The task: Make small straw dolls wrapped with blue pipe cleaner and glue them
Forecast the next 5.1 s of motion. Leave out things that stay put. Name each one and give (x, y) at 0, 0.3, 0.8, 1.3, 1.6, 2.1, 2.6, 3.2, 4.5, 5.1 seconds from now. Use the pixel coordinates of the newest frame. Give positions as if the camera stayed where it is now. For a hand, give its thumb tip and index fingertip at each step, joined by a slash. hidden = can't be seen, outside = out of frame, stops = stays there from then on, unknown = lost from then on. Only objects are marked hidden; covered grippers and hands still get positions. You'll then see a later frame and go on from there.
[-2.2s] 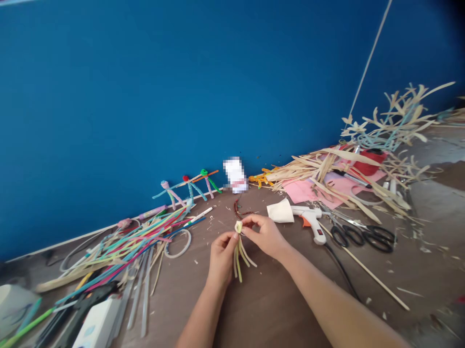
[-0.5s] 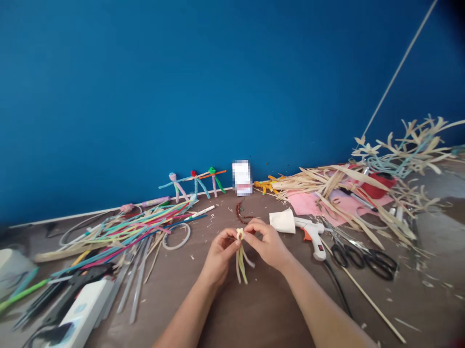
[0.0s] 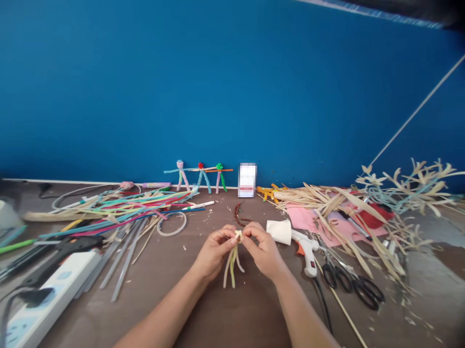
pale yellow straw doll: (235, 249) (234, 249) (238, 253) (238, 252) (238, 253) (235, 243) (229, 234) (233, 239) (235, 241) (234, 244)
left hand: (237, 240)/(236, 239) (238, 237)/(238, 237) (244, 245)/(240, 235) (244, 243)/(240, 233) (244, 244)/(240, 234) (237, 235)/(236, 236) (231, 232)/(228, 225) (234, 233)/(236, 232) (235, 235)/(235, 233) (226, 226)/(225, 223)
right hand: (243, 236)/(243, 244) (246, 236)/(244, 230) (247, 234)/(241, 231) (247, 233)/(241, 231) (247, 233)/(241, 232) (254, 229)/(250, 218) (234, 242)/(233, 242) (240, 232)/(240, 230) (247, 234)/(240, 229) (245, 235)/(238, 236)

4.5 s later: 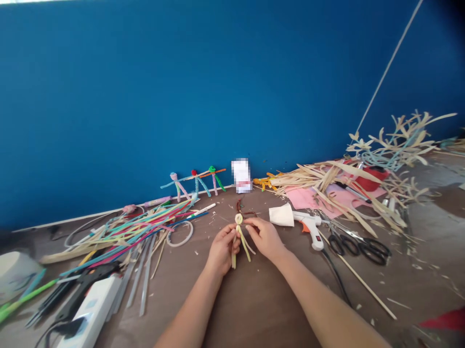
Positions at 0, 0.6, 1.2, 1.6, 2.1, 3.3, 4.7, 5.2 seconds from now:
left hand: (239, 230)/(239, 228) (229, 224)/(227, 222) (231, 229)/(232, 217) (235, 230)/(237, 229) (237, 232)/(239, 232) (234, 231)/(236, 228) stops
right hand: (250, 226)/(242, 223) (248, 228)/(242, 230) (247, 227)/(242, 227) (248, 228)/(242, 229) (246, 230)/(243, 231) (248, 226)/(243, 227) (247, 226)/(246, 225) (240, 235)/(240, 241)

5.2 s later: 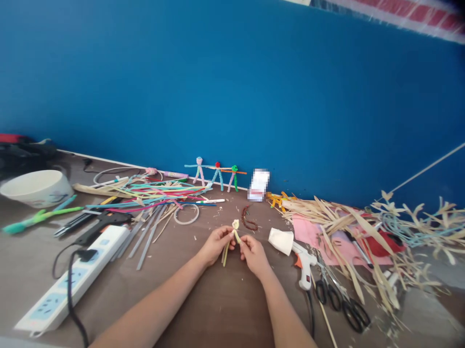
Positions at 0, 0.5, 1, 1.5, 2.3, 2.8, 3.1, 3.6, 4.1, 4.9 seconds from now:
pale yellow straw doll: (235, 236) (231, 236) (226, 241) (233, 238) (238, 239) (239, 244) stops
left hand: (235, 234)/(236, 234) (235, 232)/(238, 237) (228, 234)/(230, 242) (228, 250)/(230, 254) (230, 254)/(236, 249) (212, 273)/(222, 254) (222, 292)/(237, 268) (219, 307)/(232, 273) (215, 306)/(229, 291) (180, 198)/(180, 199)
right hand: (239, 242)/(236, 246) (235, 241)/(231, 246) (233, 252)/(230, 261) (240, 249)/(235, 257) (239, 255)/(238, 247) (248, 283)/(245, 265) (240, 292)/(236, 264) (236, 301)/(235, 271) (237, 305)/(230, 296) (234, 301)/(230, 306)

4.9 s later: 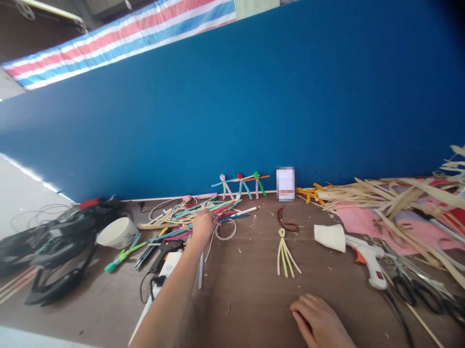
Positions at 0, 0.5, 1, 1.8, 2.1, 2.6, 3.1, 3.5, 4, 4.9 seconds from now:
light blue pipe cleaner: hidden (133, 197) (297, 295) (312, 262) (302, 260) (302, 257) (304, 259) (304, 263) (303, 263) (332, 297)
light blue pipe cleaner: hidden (149, 194) (267, 270) (223, 255) (220, 259) stops
left hand: (216, 217)/(216, 217) (105, 260)/(100, 249) unknown
right hand: (296, 310)/(294, 316) (298, 308)/(294, 315) (303, 333)/(282, 308) (300, 258)/(299, 258) (287, 248)/(289, 251) (291, 255)/(292, 261) (293, 258)/(294, 263) (291, 258)/(289, 259) (290, 257)/(285, 260) (308, 273)/(304, 277)

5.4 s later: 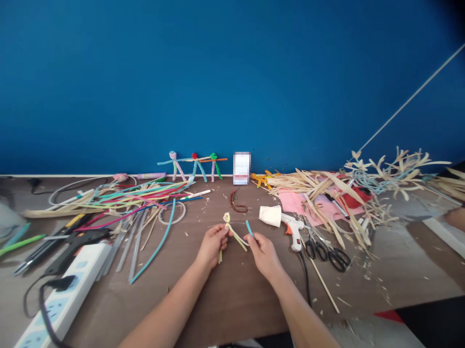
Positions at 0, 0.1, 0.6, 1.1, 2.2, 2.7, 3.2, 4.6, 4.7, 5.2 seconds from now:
pale yellow straw doll: (228, 231) (228, 231) (229, 232) (229, 233) (231, 232) (230, 232) (231, 233) (240, 256) (239, 257) (231, 242)
light blue pipe cleaner: (251, 233) (247, 233) (242, 235) (275, 254) (276, 255) (277, 255) (278, 257) (248, 246) (247, 246) (261, 226)
left hand: (231, 228)/(230, 230) (231, 228)/(230, 230) (230, 228)/(229, 229) (229, 227)/(228, 230) (233, 230)/(235, 230) (232, 229)/(233, 231) (232, 228)/(232, 231) (235, 253)/(235, 254) (232, 254)/(234, 255) (227, 244)/(225, 244)
right hand: (250, 237)/(244, 240) (250, 236)/(242, 239) (247, 236)/(239, 230) (242, 231)/(237, 232) (242, 232)/(238, 233) (239, 236)/(236, 234) (237, 239)/(232, 237) (246, 256)/(240, 255) (245, 258)/(240, 254) (256, 220)/(250, 224)

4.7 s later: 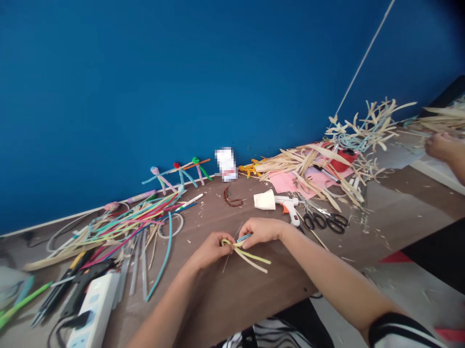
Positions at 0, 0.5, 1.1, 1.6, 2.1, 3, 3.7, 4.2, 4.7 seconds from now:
pale yellow straw doll: (240, 248) (230, 237) (234, 237) (235, 245) (237, 250) (237, 245) stops
light blue pipe cleaner: (245, 237) (255, 214) (236, 239) hidden hidden hidden hidden hidden hidden
left hand: (234, 247)/(236, 249) (226, 240)/(225, 241) (231, 240)/(230, 239) (231, 246)/(231, 246) (233, 252)/(233, 252) (233, 245)/(232, 247) stops
right hand: (245, 248)/(241, 246) (249, 210)/(245, 216) (234, 238)/(234, 240) (235, 243)/(236, 242) (235, 247)/(235, 244) (237, 244)/(237, 243) stops

